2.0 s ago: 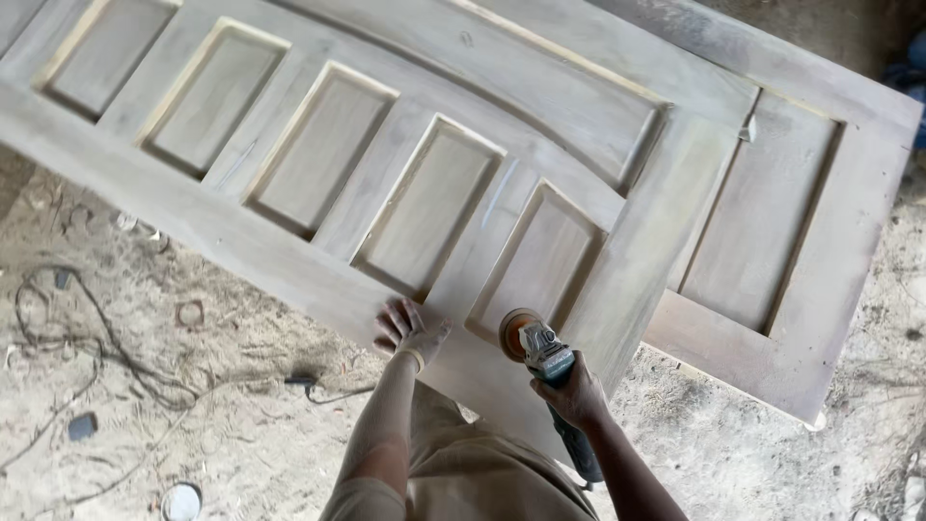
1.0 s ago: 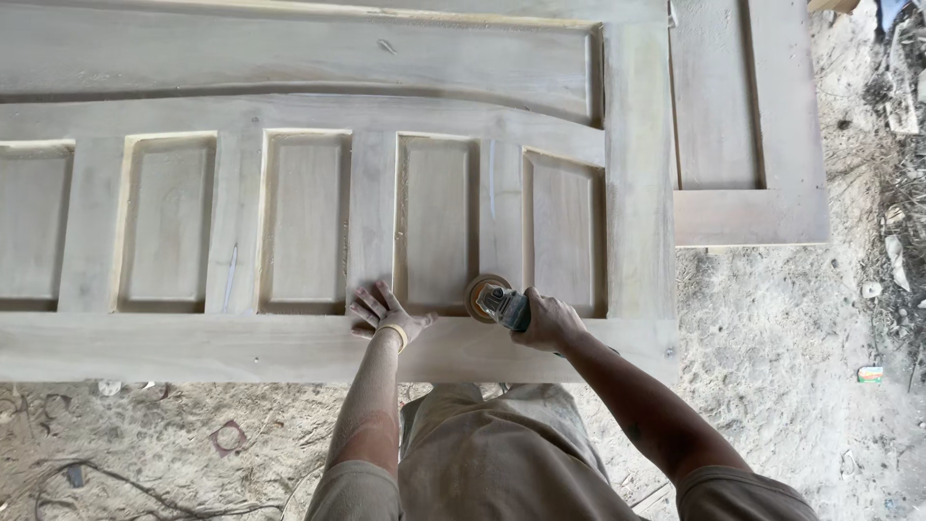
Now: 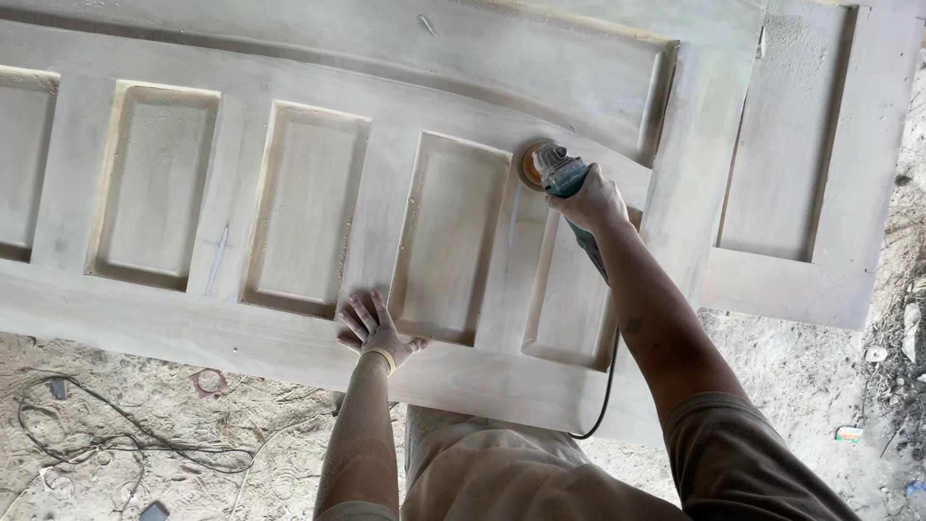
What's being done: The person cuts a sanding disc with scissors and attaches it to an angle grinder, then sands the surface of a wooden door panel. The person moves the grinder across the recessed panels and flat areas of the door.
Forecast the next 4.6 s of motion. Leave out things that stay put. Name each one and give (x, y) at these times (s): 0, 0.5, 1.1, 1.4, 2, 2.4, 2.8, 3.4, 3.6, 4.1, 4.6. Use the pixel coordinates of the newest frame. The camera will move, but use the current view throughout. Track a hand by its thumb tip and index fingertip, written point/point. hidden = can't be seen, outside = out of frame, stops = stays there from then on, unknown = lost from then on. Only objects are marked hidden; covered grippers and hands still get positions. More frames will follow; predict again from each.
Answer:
teal angle grinder with sanding disc: (563, 175) (530, 280) (535, 295) (547, 220) (518, 265) (511, 355) (541, 320) (566, 200) (582, 182) (548, 176) (575, 185)
left hand: (428, 343)/(371, 291) (428, 330)/(368, 281) (430, 341)/(369, 284) (432, 346)/(370, 290) (432, 344)/(371, 290) (434, 331)/(371, 285) (450, 352)/(390, 294) stops
right hand: (548, 204)/(587, 181) (524, 314)/(551, 279) (530, 324)/(558, 292) (536, 252)/(573, 224) (517, 296)/(547, 258) (513, 384)/(532, 344) (537, 351)/(564, 320) (552, 223)/(592, 203) (563, 207)/(605, 190) (525, 196)/(567, 188) (554, 203)/(597, 197)

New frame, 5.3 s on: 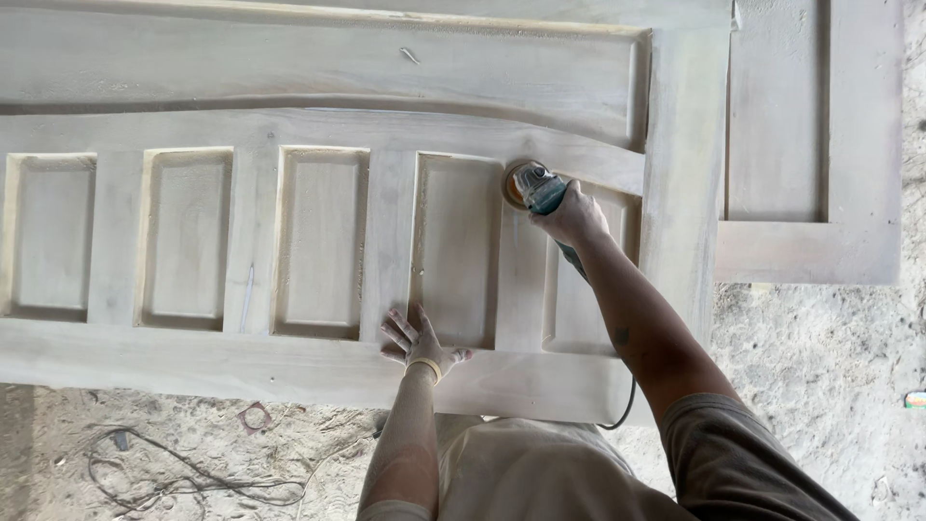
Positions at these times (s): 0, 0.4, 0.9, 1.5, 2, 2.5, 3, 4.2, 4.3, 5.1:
teal angle grinder with sanding disc: (544, 192) (541, 308) (523, 324) (465, 312) (470, 210) (501, 214) (491, 311) (500, 267) (498, 293) (478, 280)
left hand: (473, 353)/(413, 306) (461, 329)/(413, 304) (439, 345)/(378, 308) (440, 368)/(374, 313) (442, 368)/(378, 314) (443, 367)/(380, 313) (439, 346)/(382, 314) (426, 324)/(383, 314) stops
right hand: (530, 221)/(567, 196) (542, 340)/(563, 302) (526, 358)/(546, 321) (472, 339)/(485, 294) (468, 238)/(496, 200) (497, 242)/(526, 208) (502, 345)/(515, 303) (504, 296)/(523, 257) (506, 320)/(520, 280) (481, 311)/(504, 274)

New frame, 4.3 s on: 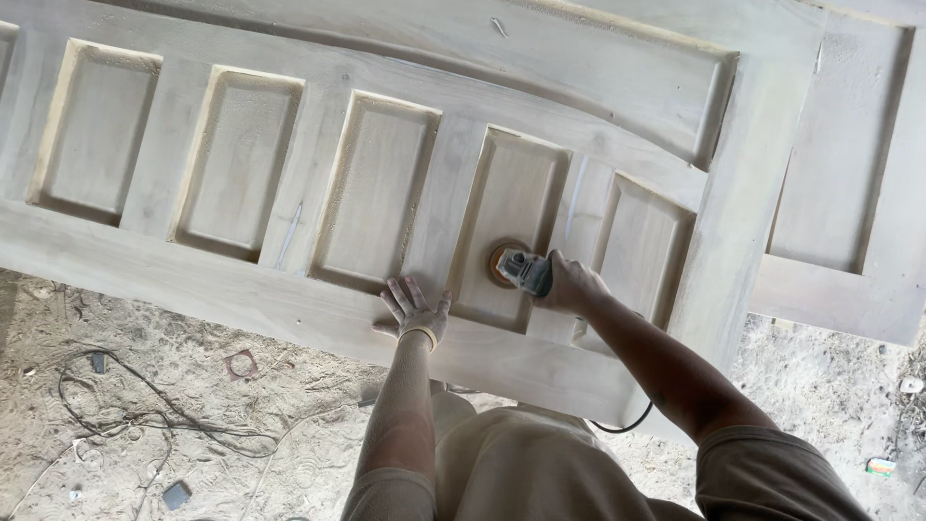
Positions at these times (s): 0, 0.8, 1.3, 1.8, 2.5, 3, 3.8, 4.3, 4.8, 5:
teal angle grinder with sanding disc: (530, 274) (513, 258) (498, 286) (520, 191) (543, 237) (539, 322) (440, 317) (445, 265) (477, 153) (500, 121)
left hand: (449, 292)/(407, 275) (447, 290)/(410, 273) (446, 289)/(410, 274) (452, 295)/(409, 276) (453, 295)/(409, 275) (455, 296)/(413, 272) (359, 327)/(337, 278) (368, 332)/(317, 270) (370, 331)/(320, 278) (370, 332)/(322, 280)
right hand: (533, 301)/(553, 266) (511, 288)/(539, 257) (502, 312)/(522, 276) (515, 218)/(551, 188) (538, 264)/(568, 234) (528, 354)/(557, 327) (436, 347)/(463, 311) (437, 293)/(470, 258) (467, 179)/(504, 151) (481, 149)/(525, 128)

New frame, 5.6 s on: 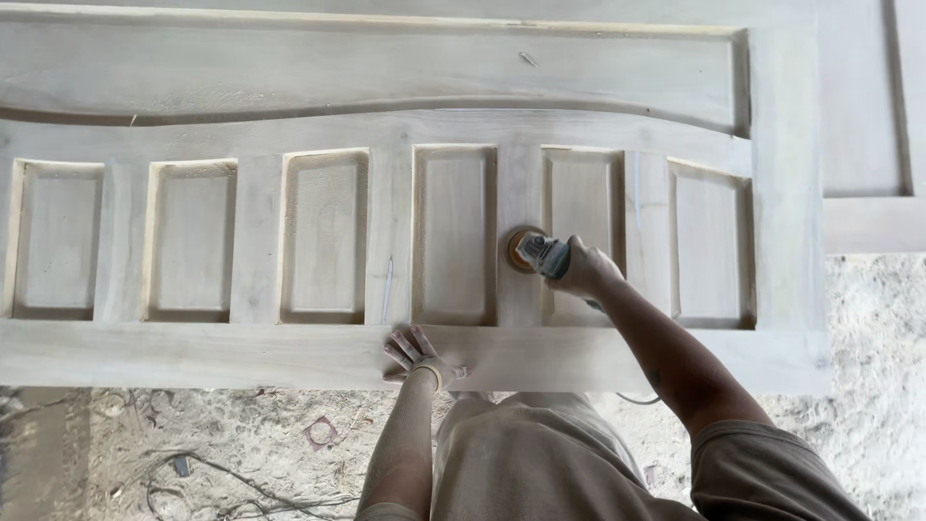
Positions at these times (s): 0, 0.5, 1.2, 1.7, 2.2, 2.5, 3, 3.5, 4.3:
teal angle grinder with sanding disc: (548, 256) (544, 342) (545, 170) (547, 209) (544, 330) (539, 325) (537, 177) (554, 205) (517, 311)
left hand: (460, 366)/(410, 325) (461, 370)/(453, 315) (469, 381)/(452, 329) (468, 378)/(447, 325) (457, 354)/(440, 314) (458, 352)/(438, 303) (466, 367)/(439, 305) (467, 367)/(440, 306) (419, 352)/(384, 302)
right hand: (548, 286)/(572, 253) (549, 373)/(566, 334) (542, 198)/(568, 167) (547, 237)/(570, 205) (548, 359)/(569, 321) (543, 352)/(562, 314) (530, 206)/(559, 177) (551, 231)/(575, 201) (516, 344)/(537, 311)

